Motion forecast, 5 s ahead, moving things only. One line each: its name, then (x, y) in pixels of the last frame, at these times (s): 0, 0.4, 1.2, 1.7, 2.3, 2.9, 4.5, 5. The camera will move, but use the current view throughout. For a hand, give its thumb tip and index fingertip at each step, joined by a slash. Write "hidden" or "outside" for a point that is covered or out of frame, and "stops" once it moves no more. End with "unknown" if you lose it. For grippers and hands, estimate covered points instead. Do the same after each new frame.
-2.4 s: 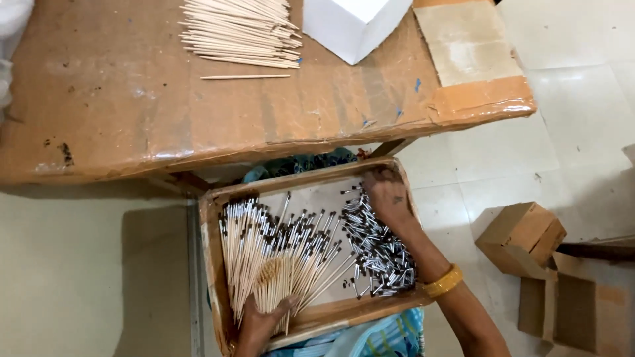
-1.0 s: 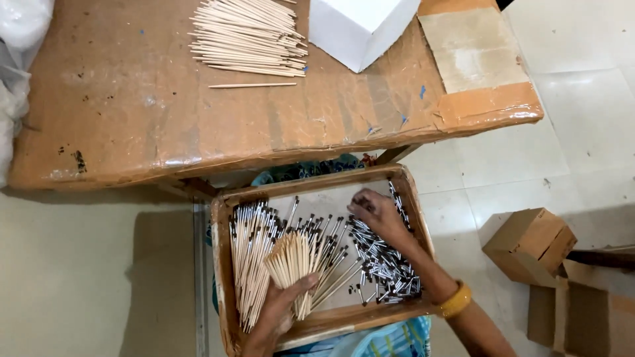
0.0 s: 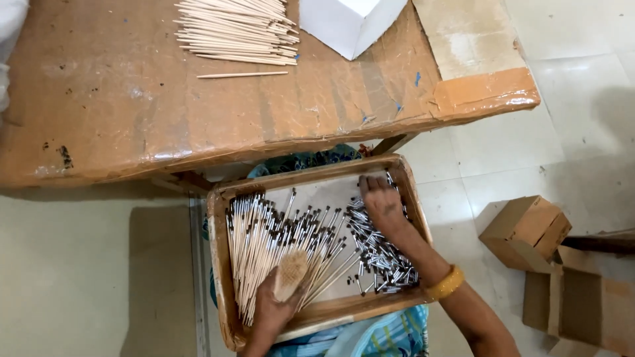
bundle of wooden sticks: (290, 275) (294, 271) (311, 263) (281, 280) (298, 278) (307, 267) hidden hidden
left hand: (303, 290)/(284, 274) (309, 281)/(286, 268) (334, 274)/(327, 261) (301, 294)/(284, 282) (315, 287)/(275, 281) (327, 274)/(327, 267) unknown
right hand: (367, 198)/(360, 187) (382, 182)/(377, 173) (355, 237)/(357, 239) (363, 195)/(356, 182) (383, 205)/(379, 197) (361, 229)/(358, 231) (367, 216)/(370, 209) (355, 235)/(351, 237)

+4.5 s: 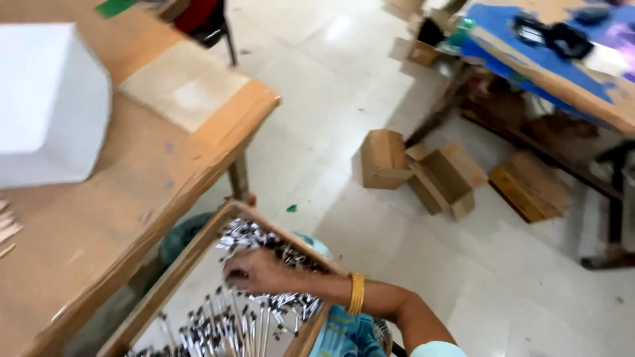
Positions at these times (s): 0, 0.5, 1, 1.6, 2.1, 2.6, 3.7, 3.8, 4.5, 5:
right hand: (230, 283)/(228, 274) (224, 315)/(225, 319) (224, 328)/(221, 331) (248, 292)/(237, 280) (236, 280)/(228, 280) outside (244, 269)/(241, 266) (243, 276)/(242, 273) (223, 308)/(225, 311) (247, 310)/(222, 318)

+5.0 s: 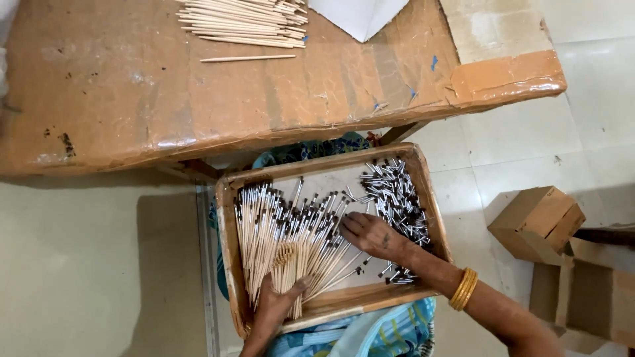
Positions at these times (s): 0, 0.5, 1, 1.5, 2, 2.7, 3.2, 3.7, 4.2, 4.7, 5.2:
bundle of wooden sticks: (288, 270) (292, 258) (290, 262) (301, 262) (302, 265) (270, 275) (303, 258) (303, 259) (304, 269) (285, 264) (305, 268)
left hand: (304, 279)/(284, 270) (313, 267)/(311, 256) (312, 268)/(310, 259) (323, 269)/(323, 265) (324, 274)/(321, 264) (288, 282)/(275, 271) (323, 266)/(324, 263) (324, 270)/(324, 268) (318, 278)/(310, 263) (308, 270)/(305, 260) (325, 278)/(316, 263)
right hand: (360, 235)/(341, 223) (363, 214)/(359, 209) (354, 218)/(356, 212) (357, 227)/(357, 230) (351, 236)/(351, 239) (363, 194)/(353, 185) (358, 213)/(356, 214) (357, 222)/(354, 223) (337, 220)/(339, 225) (343, 204)/(345, 203) (341, 232)/(341, 236)

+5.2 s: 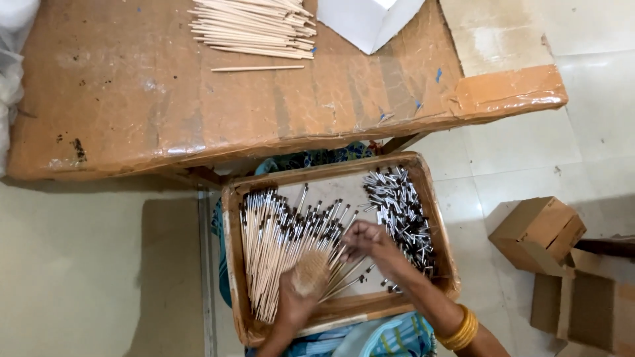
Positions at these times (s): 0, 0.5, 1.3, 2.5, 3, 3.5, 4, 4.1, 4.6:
bundle of wooden sticks: (311, 273) (281, 274) (303, 266) (277, 280) (304, 265) (306, 269) (307, 270) (308, 269) (289, 279)
left hand: (331, 283)/(321, 268) (299, 282)/(286, 274) (325, 278)/(326, 273) (294, 285)/(286, 274) (326, 275)/(327, 270) (330, 279)/(328, 274) (330, 280)/(331, 276) (332, 281)/(320, 273) (305, 290)/(295, 278)
right hand: (347, 237)/(346, 241) (367, 205)/(359, 198) (358, 234)/(358, 237) (368, 212)/(360, 203) (362, 229)/(359, 233) (367, 233)/(366, 239) (361, 244)/(361, 250) (360, 246)/(360, 249) (366, 198)/(365, 191)

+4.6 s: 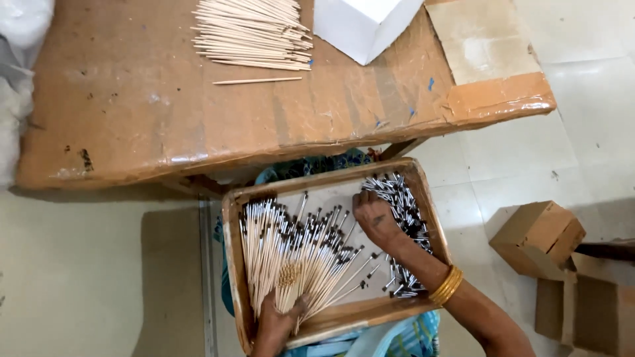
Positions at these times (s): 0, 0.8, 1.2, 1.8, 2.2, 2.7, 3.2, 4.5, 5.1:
bundle of wooden sticks: (289, 287) (302, 273) (305, 273) (288, 288) (287, 289) (293, 279) (306, 274) (275, 297) (284, 277)
left hand: (305, 298)/(295, 286) (325, 281)/(322, 274) (328, 283)/(325, 278) (305, 295)/(295, 283) (303, 294)/(298, 284) (313, 284)/(311, 271) (326, 281)/(330, 278) (295, 304)/(285, 295) (305, 284)/(299, 273)
right hand: (364, 205)/(362, 198) (359, 236)/(359, 240) (359, 240)/(359, 247) (371, 220)/(370, 213) (368, 224)/(361, 217) (356, 225)/(354, 219) (364, 231)/(361, 233) (354, 208)/(351, 200) (342, 213)/(346, 206)

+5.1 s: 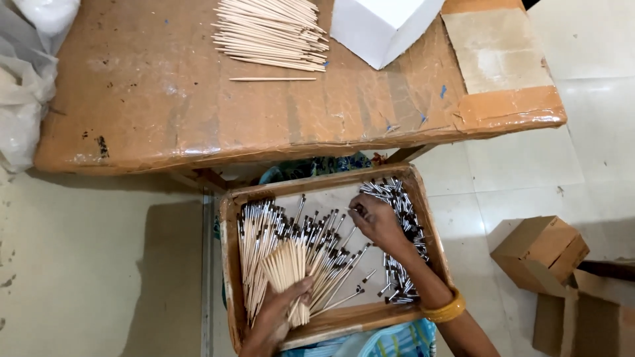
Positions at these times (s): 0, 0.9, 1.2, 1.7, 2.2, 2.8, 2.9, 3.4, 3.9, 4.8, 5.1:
bundle of wooden sticks: (289, 273) (309, 268) (325, 286) (321, 296) (284, 288) (302, 278) (307, 272) (314, 275) (295, 284) (310, 276) (334, 303)
left hand: (310, 280)/(304, 270) (330, 281)/(327, 274) (338, 288)/(327, 275) (331, 296)/(320, 282) (302, 296)/(293, 289) (321, 284)/(315, 272) (324, 285)/(324, 278) (334, 288)/(336, 281) (309, 294)/(300, 282) (332, 285)/(332, 279) (341, 300)/(331, 281)
right hand: (350, 213)/(354, 207) (368, 237)/(368, 243) (355, 248)/(354, 254) (348, 249)/(349, 254) (371, 200)/(367, 191) (367, 221)/(366, 219) (364, 232)/(362, 233) (367, 244)/(367, 249) (358, 211)/(352, 207) (360, 244)/(359, 246) (346, 251)/(344, 257)

